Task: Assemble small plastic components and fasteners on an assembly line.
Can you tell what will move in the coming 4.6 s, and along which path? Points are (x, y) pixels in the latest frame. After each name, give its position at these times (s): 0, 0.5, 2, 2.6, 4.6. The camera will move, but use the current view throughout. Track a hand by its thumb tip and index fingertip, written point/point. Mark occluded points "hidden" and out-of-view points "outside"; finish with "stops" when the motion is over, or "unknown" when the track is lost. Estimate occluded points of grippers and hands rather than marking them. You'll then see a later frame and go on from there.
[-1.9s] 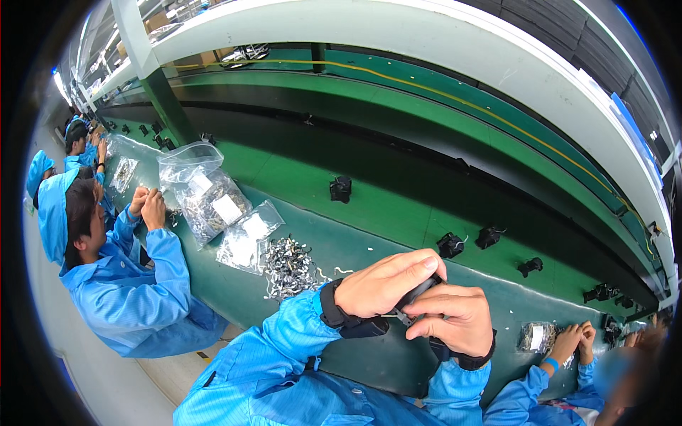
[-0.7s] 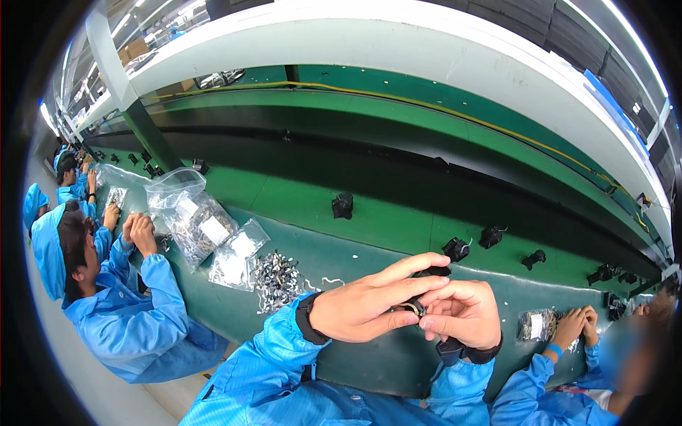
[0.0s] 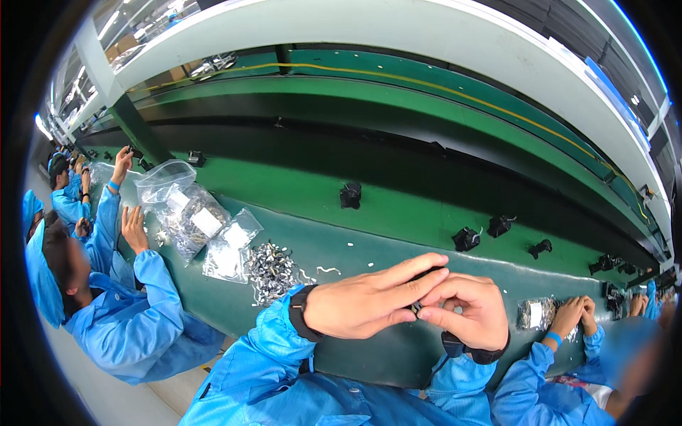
black plastic housing: (423, 288) (418, 280) (410, 285) (415, 281) (410, 242)
left hand: (408, 317)/(450, 274) (397, 304)/(441, 268) (407, 309)/(418, 289) (407, 310)/(421, 292) (400, 268)/(414, 265)
right hand: (423, 313)/(423, 302) (426, 306)/(423, 295) (422, 312)/(427, 302) (425, 310)/(425, 300) (427, 287)/(428, 273)

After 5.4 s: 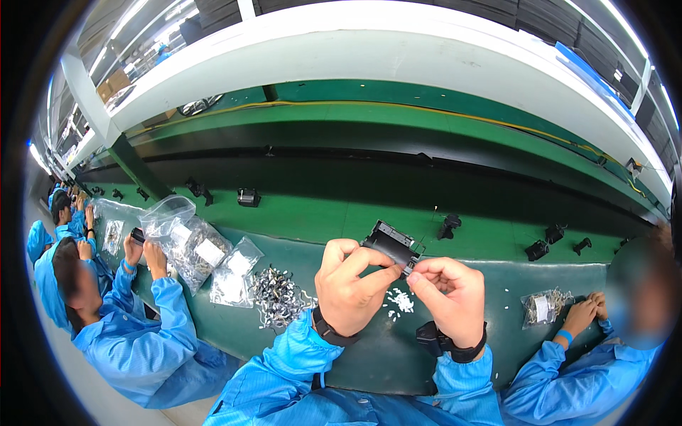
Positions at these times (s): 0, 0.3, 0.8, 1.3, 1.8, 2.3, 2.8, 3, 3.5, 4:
black plastic housing: (392, 247) (393, 247) (402, 262) (407, 264) (382, 264) (381, 265) (378, 265) (394, 266) (408, 265) (426, 255)
left hand: (387, 276)/(396, 273) (387, 276)/(396, 272) (399, 289)/(397, 276) (399, 293)/(396, 278) (382, 274)/(373, 275) (385, 283)/(377, 276) (386, 283)/(377, 277) (396, 291)/(390, 270) (405, 292)/(403, 274) (422, 288)/(426, 258)
right hand: (414, 277)/(414, 270) (412, 275)/(413, 269) (417, 274)/(413, 262) (420, 276)/(431, 264) (391, 300)/(398, 286) (395, 297)/(400, 291) (391, 300)/(395, 294) (413, 282)/(418, 273) (434, 272)/(438, 257) (423, 273)/(430, 239)

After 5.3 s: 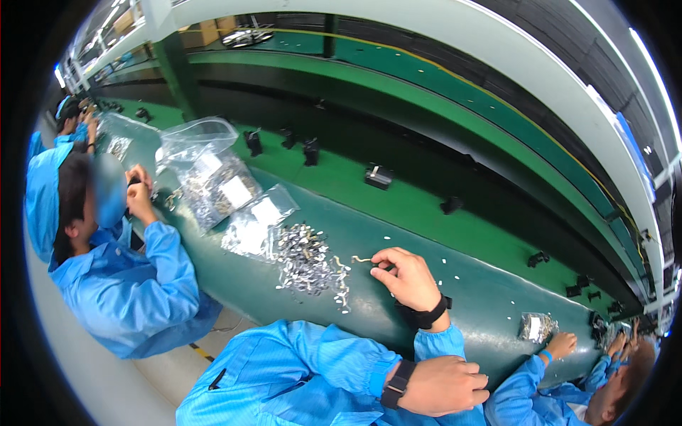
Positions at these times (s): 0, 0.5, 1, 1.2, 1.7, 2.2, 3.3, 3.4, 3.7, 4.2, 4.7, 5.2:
thin flex ribbon cable: (364, 260) (355, 264) (384, 262) (407, 260) (496, 248) (496, 260) (500, 261) (500, 261) (498, 262) (501, 257) (501, 267) (495, 266)
left hand: (465, 404)/(479, 393) (474, 380)/(476, 368) (479, 342)/(484, 329) (479, 293)/(490, 284) (454, 255)/(459, 246) (456, 262)/(459, 255) (457, 269)/(466, 255) (458, 270)/(467, 255) (458, 272)/(470, 256) (456, 265)/(466, 254) (461, 277)/(468, 266) (451, 272)/(460, 265)
right hand: (378, 272)/(379, 260) (352, 266)/(352, 261) (379, 250)/(381, 246) (446, 253)/(448, 245) (460, 263)/(469, 249) (460, 271)/(470, 258) (464, 269)/(473, 265) (464, 269)/(473, 265) (465, 271)/(472, 266) (467, 269)/(471, 262) (462, 279)/(474, 271) (461, 277)/(470, 271)

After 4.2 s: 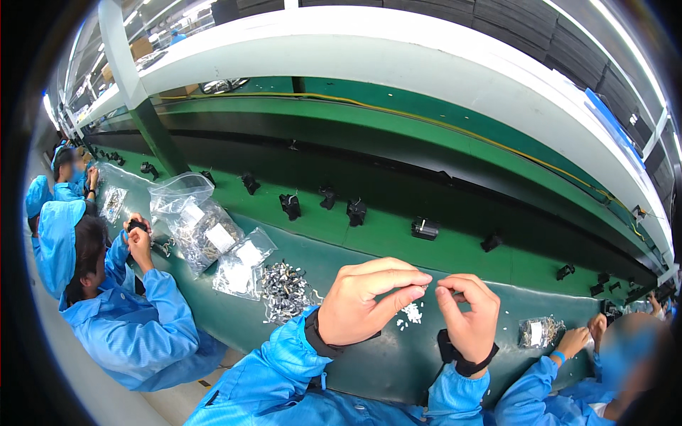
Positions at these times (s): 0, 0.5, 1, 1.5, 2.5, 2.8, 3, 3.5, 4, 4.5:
thin flex ribbon cable: (428, 284) (432, 292) (429, 289) (428, 290) (405, 283) (416, 302) (431, 317) (442, 331) stops
left hand: (417, 289)/(427, 277) (426, 300)/(431, 289) (418, 296)/(427, 288) (420, 300)/(423, 290) (399, 282)/(401, 274) (404, 318)/(412, 306) (410, 345)/(419, 340) (412, 361)/(426, 355) stops
right hand: (440, 290)/(444, 282) (430, 302)/(439, 293) (431, 300)/(436, 293) (426, 299)/(436, 298) (411, 302)/(409, 298) (422, 302)/(419, 292) (429, 333)/(434, 314) (436, 339)/(440, 330) (434, 342)/(436, 333) (433, 340)/(435, 333)

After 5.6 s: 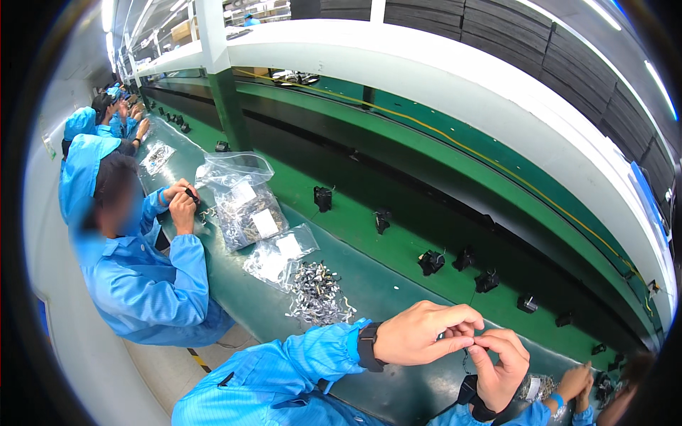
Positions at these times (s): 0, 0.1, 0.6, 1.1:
left hand: (466, 342)/(477, 326) (468, 341)/(479, 324) (461, 342)/(475, 328) (461, 347)/(467, 336)

